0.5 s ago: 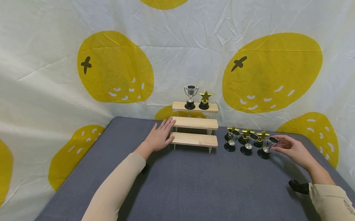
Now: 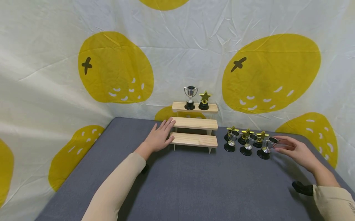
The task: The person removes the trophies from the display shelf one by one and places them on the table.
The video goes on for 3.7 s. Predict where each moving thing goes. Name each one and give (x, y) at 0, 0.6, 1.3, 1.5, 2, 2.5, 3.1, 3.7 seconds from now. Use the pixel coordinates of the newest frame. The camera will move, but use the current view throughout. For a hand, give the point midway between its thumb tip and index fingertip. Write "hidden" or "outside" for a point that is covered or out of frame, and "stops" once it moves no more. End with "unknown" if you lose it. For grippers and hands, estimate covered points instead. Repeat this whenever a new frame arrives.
right hand: (279, 144) (292, 135) (275, 116) (268, 110) (246, 103) (229, 96) (218, 93) (213, 93)

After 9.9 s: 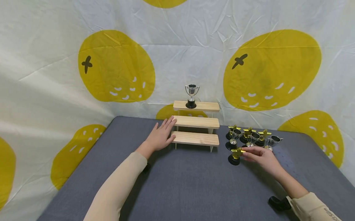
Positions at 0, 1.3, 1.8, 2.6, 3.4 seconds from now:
right hand: (247, 153) (248, 132) (232, 115) (215, 98) (202, 88)

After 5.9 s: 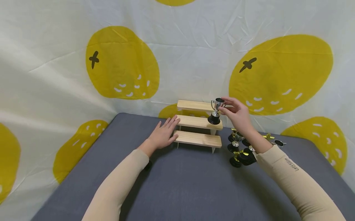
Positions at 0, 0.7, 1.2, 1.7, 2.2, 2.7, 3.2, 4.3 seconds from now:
silver cup trophy with black base: hidden (234, 121) (245, 130) (259, 137) (265, 143) (265, 153) (259, 162) (259, 162)

